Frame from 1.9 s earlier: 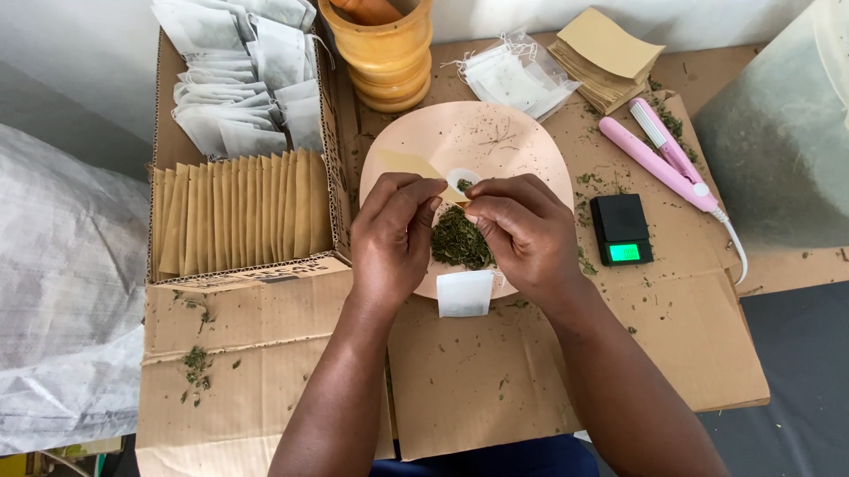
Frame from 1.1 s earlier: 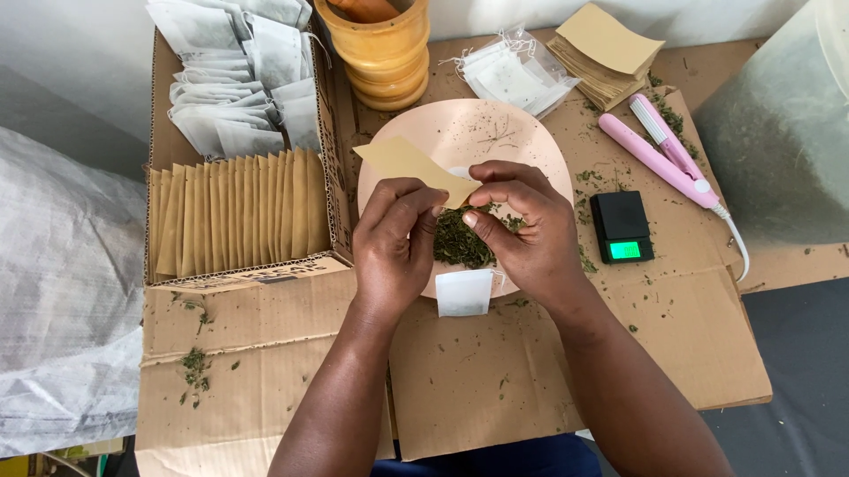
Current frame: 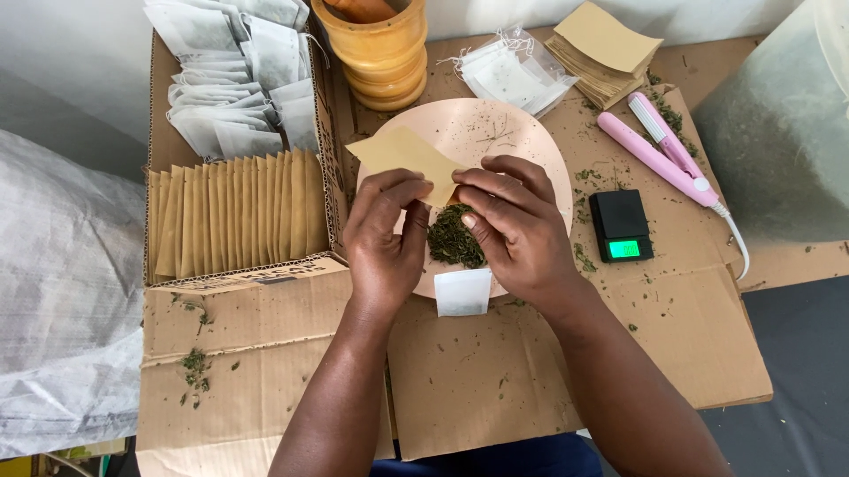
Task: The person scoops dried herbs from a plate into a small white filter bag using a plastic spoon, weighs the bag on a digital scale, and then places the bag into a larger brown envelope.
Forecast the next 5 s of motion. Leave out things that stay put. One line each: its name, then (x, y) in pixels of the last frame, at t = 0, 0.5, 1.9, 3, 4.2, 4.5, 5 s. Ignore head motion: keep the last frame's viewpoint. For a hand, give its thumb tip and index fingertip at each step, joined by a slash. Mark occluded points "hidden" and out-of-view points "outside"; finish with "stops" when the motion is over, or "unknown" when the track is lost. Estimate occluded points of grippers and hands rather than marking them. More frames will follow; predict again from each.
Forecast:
brown paper envelope: (406, 163) (404, 163) (438, 193) (465, 198) (414, 227) (408, 229) (385, 223)
left hand: (424, 193)/(428, 183) (418, 193)/(424, 190) (408, 195)/(417, 189) (431, 200)/(425, 191) (378, 194)/(365, 150) (359, 197)/(364, 151) (335, 195)/(347, 144)
right hand: (462, 212)/(455, 198) (452, 221)/(450, 211) (459, 224)/(475, 232) (498, 216)/(489, 194) (442, 232)/(432, 235) (440, 242)/(428, 245) (477, 255)/(453, 263)

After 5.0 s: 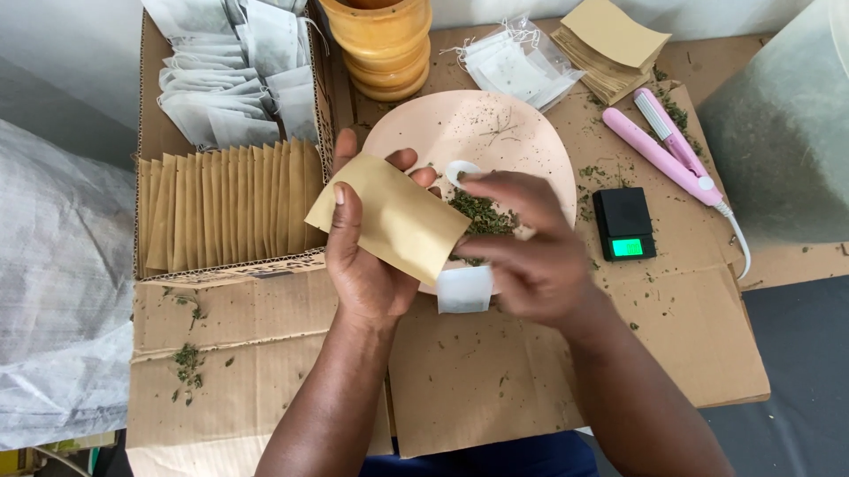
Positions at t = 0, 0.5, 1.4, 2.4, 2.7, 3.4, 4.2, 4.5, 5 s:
brown paper envelope: (389, 217) (376, 212) (386, 210) (402, 214) (416, 214) (423, 216) (432, 219) stops
white filter bag: (464, 289) (463, 288) (507, 251) (503, 255) (518, 247) (518, 250) (508, 257) stops
left hand: (338, 188)/(349, 134) (313, 186)/(330, 129) (335, 187)/(337, 133) (362, 193)/(349, 135) (383, 198)/(359, 139) (402, 202)/(363, 142) (401, 196)/(382, 145) stops
right hand: (485, 252)/(460, 260) (456, 287)/(442, 244) (517, 228)/(520, 228) (498, 236)/(511, 237) (515, 224)/(535, 231) (525, 227)/(523, 228) (530, 250)/(539, 253) (509, 241)/(523, 244) (504, 238)/(521, 246)

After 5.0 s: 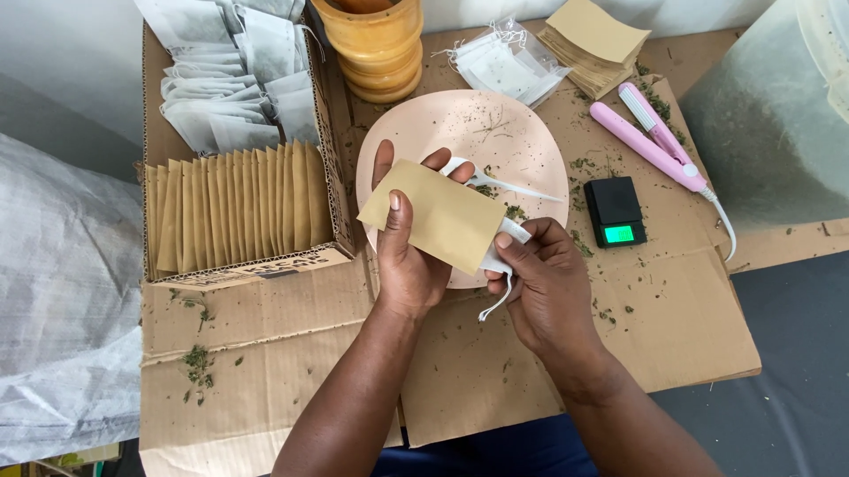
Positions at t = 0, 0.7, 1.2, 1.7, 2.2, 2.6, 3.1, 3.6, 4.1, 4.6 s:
brown paper envelope: (432, 216) (442, 219) (453, 225) (464, 236) stops
white filter bag: (501, 248) (505, 254) (493, 272) (490, 303) hidden hidden hidden hidden hidden hidden
left hand: (395, 194)/(384, 143) (405, 197)/(393, 145) (385, 188)/(412, 151) (396, 196)/(443, 154) (401, 200)/(443, 158) (402, 197)/(446, 155) (415, 187)/(440, 151) (449, 209)/(439, 150) (444, 202)/(444, 153) (428, 206)/(428, 151)
right hand: (501, 231)/(517, 237) (502, 232)/(516, 233) (503, 276)/(487, 255) (493, 268)/(483, 238) (493, 263)/(477, 234) (505, 260)/(487, 231) (503, 264)/(479, 232) (508, 264)/(491, 216) (499, 253)/(489, 225) (499, 259)/(479, 227)

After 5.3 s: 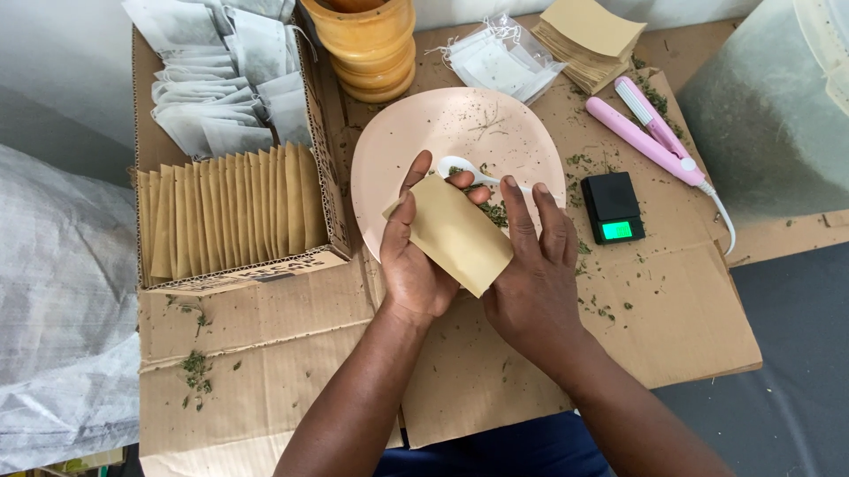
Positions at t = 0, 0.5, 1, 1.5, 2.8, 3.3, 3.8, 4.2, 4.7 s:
brown paper envelope: (451, 233) (449, 230) (450, 229) (459, 236) (453, 234) (443, 227) (436, 224) stops
left hand: (411, 196)/(427, 157) (374, 188)/(421, 157) (374, 187)/(423, 157) (392, 190)/(438, 160) (397, 187)/(439, 160) (370, 186)/(421, 157) (359, 183)/(414, 153) stops
right hand: (492, 267)/(479, 226) (522, 264)/(495, 259) (494, 272)/(474, 264) (488, 276)/(470, 267) (476, 274)/(454, 250) (480, 275)/(465, 266) (486, 286)/(475, 271) (480, 275)/(466, 265) (487, 268)/(466, 262)

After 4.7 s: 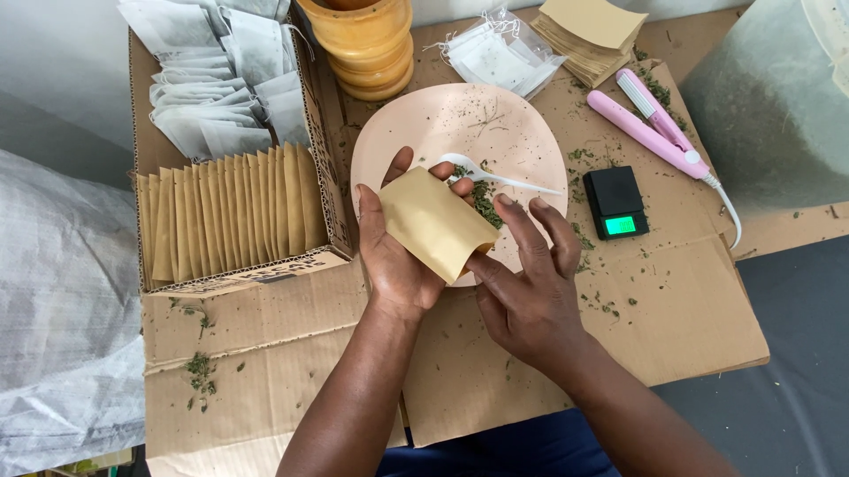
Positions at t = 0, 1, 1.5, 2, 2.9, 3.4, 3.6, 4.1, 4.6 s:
brown paper envelope: (435, 224) (460, 208) (494, 203) (501, 221) (481, 237) (483, 240) (486, 235) stops
left hand: (357, 186)/(410, 155) (430, 198)/(403, 153) (481, 214)/(450, 165) (495, 216)/(492, 199) (456, 193)/(460, 199) (444, 190)/(453, 200) (472, 194)/(474, 200) (459, 194)/(460, 210) (472, 201)/(472, 207)
right hand: (487, 266)/(467, 261) (517, 219)/(546, 170) (537, 179)/(568, 132) (510, 195)/(537, 153) (516, 192)/(513, 192) (516, 192)/(519, 198) (523, 187)/(525, 198) (522, 188)/(522, 196) (528, 186)/(525, 188)

